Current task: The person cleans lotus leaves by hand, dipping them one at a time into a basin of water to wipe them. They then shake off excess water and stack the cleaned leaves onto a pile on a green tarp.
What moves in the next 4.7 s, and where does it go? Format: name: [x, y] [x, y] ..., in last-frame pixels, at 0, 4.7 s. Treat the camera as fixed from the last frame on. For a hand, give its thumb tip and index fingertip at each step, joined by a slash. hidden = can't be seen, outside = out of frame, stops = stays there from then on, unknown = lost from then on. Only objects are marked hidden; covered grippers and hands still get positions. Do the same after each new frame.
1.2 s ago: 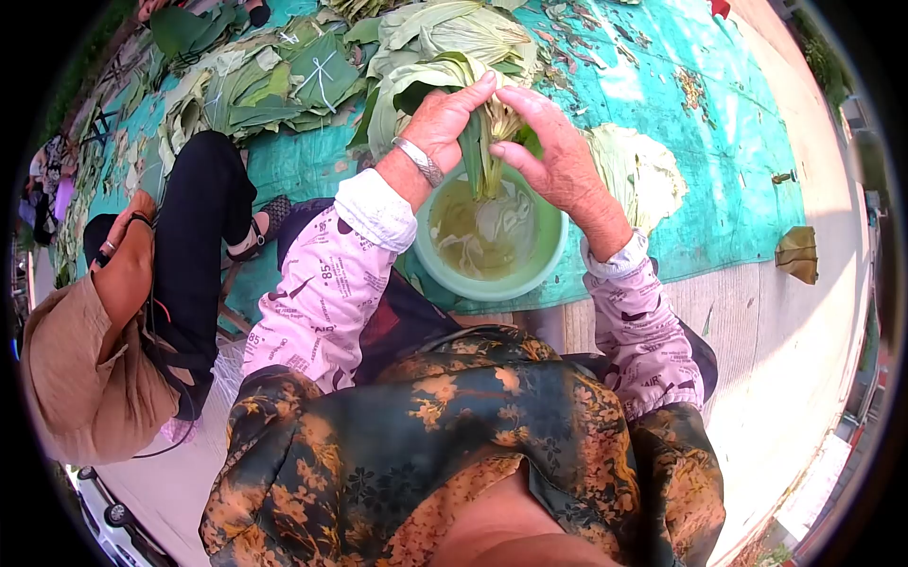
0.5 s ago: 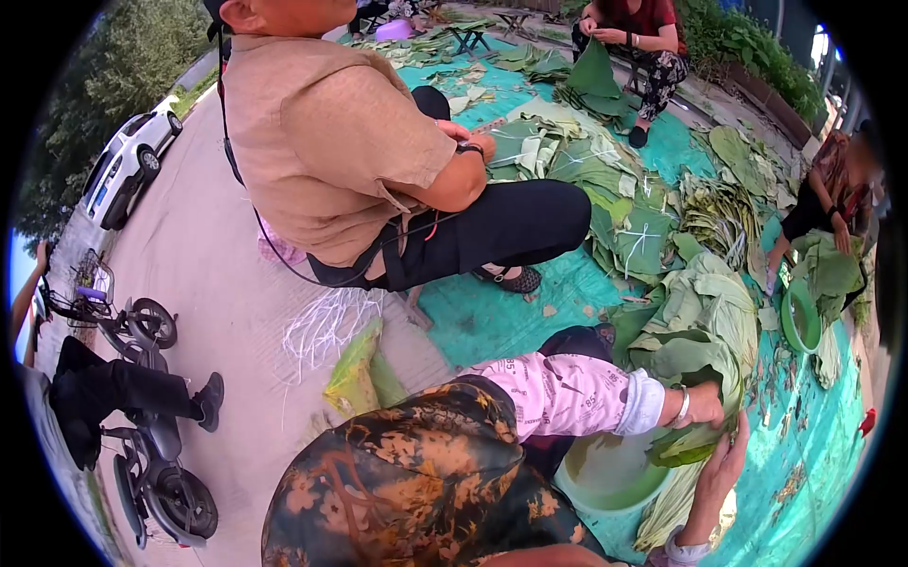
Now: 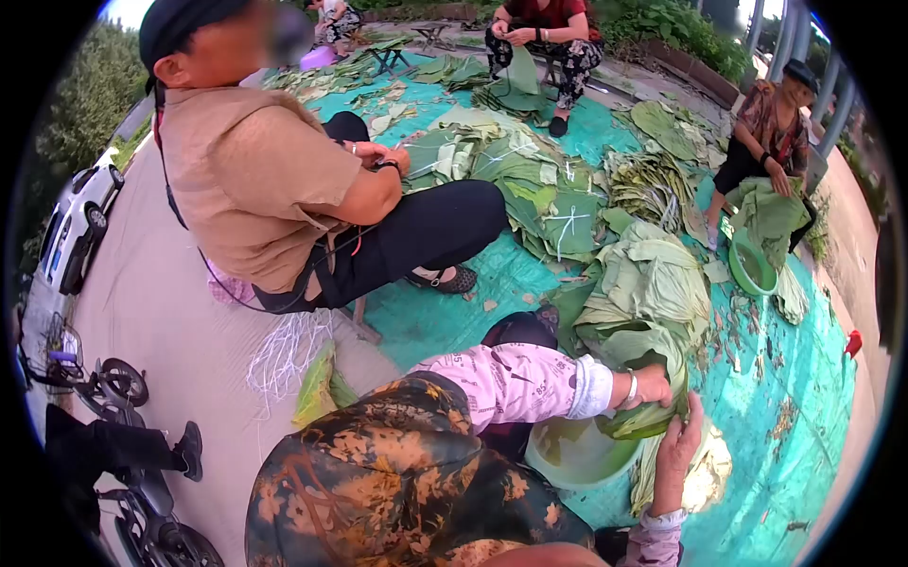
bunch of large green leaves: [647, 371] [652, 345]
left hand: [666, 403]/[669, 391] [684, 287]/[691, 285]
right hand: [681, 418]/[695, 393] [649, 443]/[647, 446]

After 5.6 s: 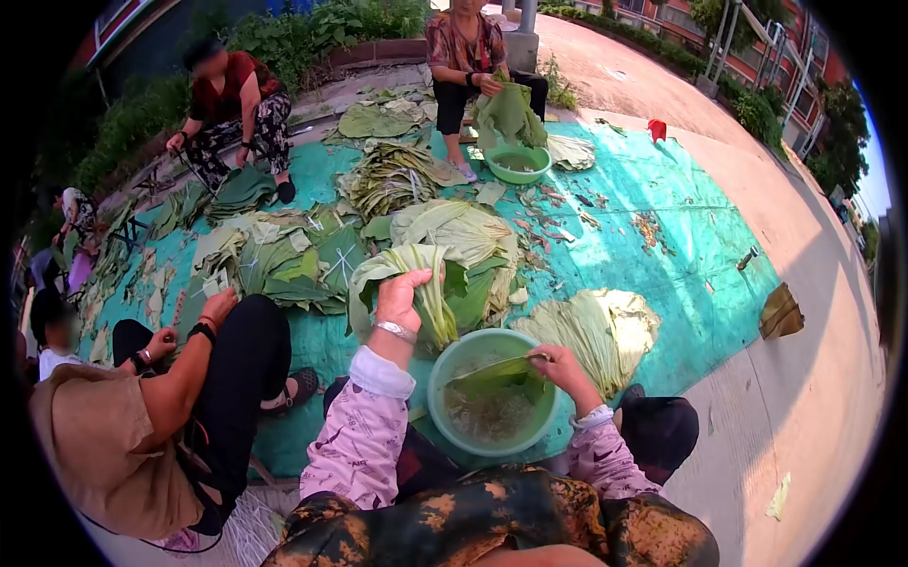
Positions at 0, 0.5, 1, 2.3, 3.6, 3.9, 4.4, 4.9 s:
bunch of large green leaves: [414, 276] [401, 279] [397, 281] [425, 282] [480, 281] [478, 275] [445, 275] [427, 274]
single broad green leaf: [497, 377] [487, 390] [504, 395] [542, 378] [617, 333] [622, 319] stops
left hand: [426, 270]/[430, 262] [423, 270]/[428, 262] [427, 271]/[427, 261] [431, 272]/[435, 260] [479, 280]/[474, 274] [479, 278]/[472, 273] [480, 282]/[475, 263] [468, 268]/[465, 253]
right hand: [534, 361]/[531, 356] [532, 379]/[527, 367] [547, 392]/[544, 391] [576, 394]/[578, 382] [631, 372]/[632, 376] [634, 357]/[645, 354] [626, 343]/[637, 340] [534, 280]/[531, 268]

